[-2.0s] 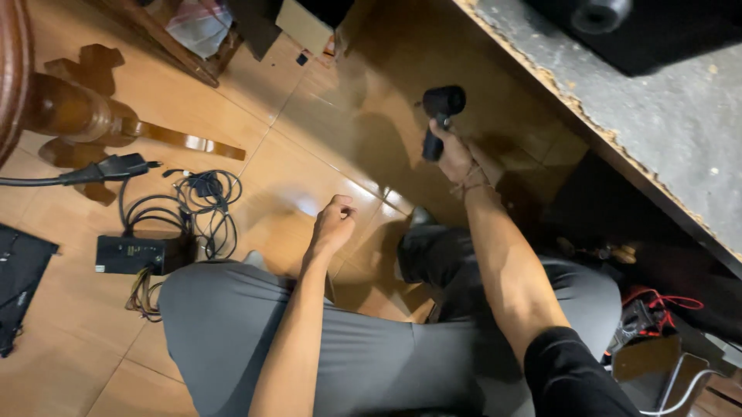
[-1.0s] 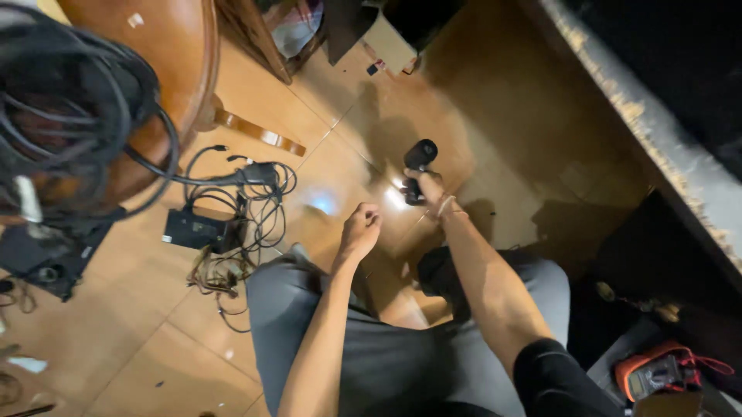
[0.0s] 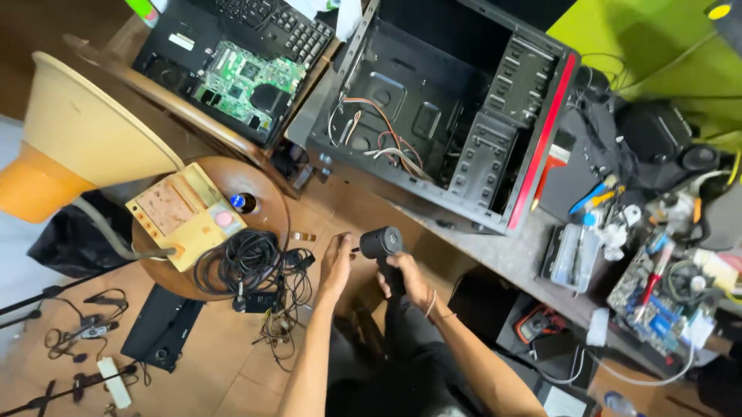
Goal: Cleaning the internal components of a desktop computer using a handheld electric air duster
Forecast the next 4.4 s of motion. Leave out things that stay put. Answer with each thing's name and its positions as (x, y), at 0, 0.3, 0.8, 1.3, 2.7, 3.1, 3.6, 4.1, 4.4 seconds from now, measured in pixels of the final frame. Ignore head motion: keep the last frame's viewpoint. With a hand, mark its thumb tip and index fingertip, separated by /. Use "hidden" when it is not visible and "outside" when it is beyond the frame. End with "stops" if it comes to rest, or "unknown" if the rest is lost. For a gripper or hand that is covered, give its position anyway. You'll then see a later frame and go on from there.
black handheld electric air duster: (384, 250) (395, 234) (465, 125) (500, 76) (535, 122) (535, 118) (527, 133) (519, 144) (504, 144)
left hand: (348, 234)/(350, 235) (350, 213)/(365, 238) (404, 143)/(410, 134) (432, 88)/(435, 77) (489, 118)/(529, 128) (463, 94)/(496, 103) (527, 141)/(507, 125) (513, 139)/(491, 129) (510, 122)/(483, 119)
right hand: (384, 259)/(377, 277) (388, 256)/(392, 266) (491, 130)/(446, 146) (520, 83)/(483, 101) (578, 110)/(560, 119) (553, 127)/(546, 131) (548, 140)/(546, 151) (534, 144)/(528, 164) (518, 144)/(508, 161)

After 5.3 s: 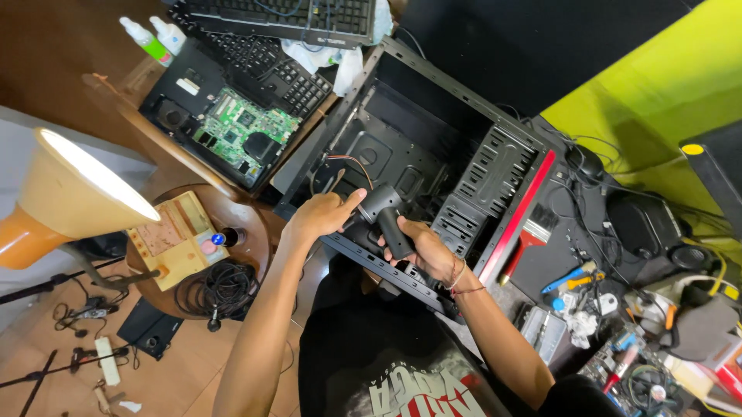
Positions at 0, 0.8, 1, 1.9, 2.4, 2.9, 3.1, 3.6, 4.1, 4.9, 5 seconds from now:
black handheld electric air duster: (384, 212) (374, 150) (383, 136) (361, 143) (389, 220) (507, 158) (516, 160) (490, 226) (449, 238) (397, 228) (387, 225)
left hand: (361, 195)/(341, 232) (338, 173)/(327, 160) (342, 168)/(330, 156) (342, 158)/(329, 146) (377, 165)/(389, 175) (437, 167)/(455, 185) (441, 177)/(457, 194) (438, 188)/(454, 205) (417, 201)/(436, 213) (369, 191)/(391, 199) (368, 194)/(379, 199)
right hand: (397, 216)/(384, 234) (379, 156)/(359, 156) (390, 140)/(370, 138) (352, 141)/(357, 151) (392, 227)/(404, 229) (515, 171)/(532, 168) (526, 169)/(543, 172) (499, 225)/(514, 231) (456, 241)/(471, 246) (396, 230)/(402, 239) (386, 224)/(389, 234)

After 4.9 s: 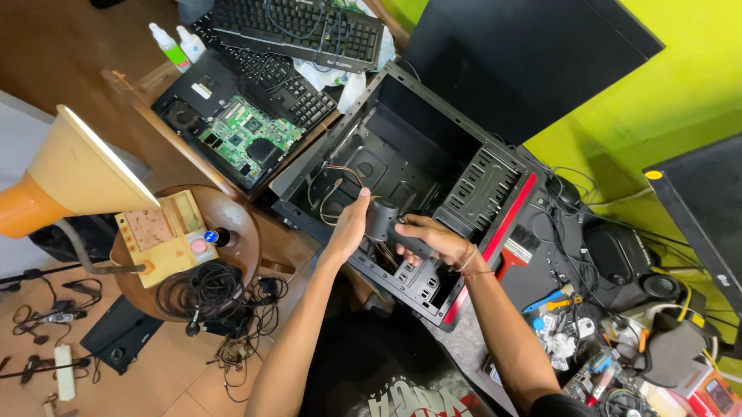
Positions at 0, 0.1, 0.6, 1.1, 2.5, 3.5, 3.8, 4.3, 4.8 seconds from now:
black handheld electric air duster: (391, 225) (382, 222) (349, 204) (369, 160) (346, 189) (433, 205) (455, 212) (466, 209) (469, 211)
left hand: (368, 186)/(387, 198) (367, 189)/(375, 198) (353, 184)/(347, 172) (354, 177)/(347, 162) (339, 197)/(344, 165) (439, 193)/(437, 178) (455, 189)/(452, 184) (447, 203)/(445, 201) (448, 205)/(445, 199)
right hand: (390, 226)/(395, 237) (381, 220)/(383, 233) (340, 204)/(340, 214) (358, 174)/(367, 170) (342, 214)/(352, 202) (439, 220)/(432, 211) (466, 223)/(459, 208) (476, 204)/(481, 187) (478, 206)/(484, 188)

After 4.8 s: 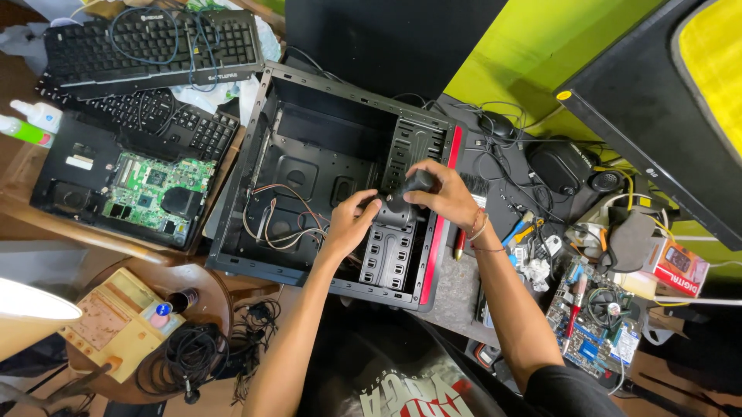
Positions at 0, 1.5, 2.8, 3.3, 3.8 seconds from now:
black handheld electric air duster: (401, 202) (278, 226) (270, 297) (179, 362) (135, 402)
left hand: (379, 203)/(376, 194) (237, 235)/(230, 221) (281, 312)/(237, 294) (195, 375)/(149, 368) (141, 409)/(118, 409)
right hand: (405, 196)/(406, 174) (286, 222)/(280, 241) (302, 314)/(290, 280) (216, 374)/(204, 344) (159, 393)/(156, 363)

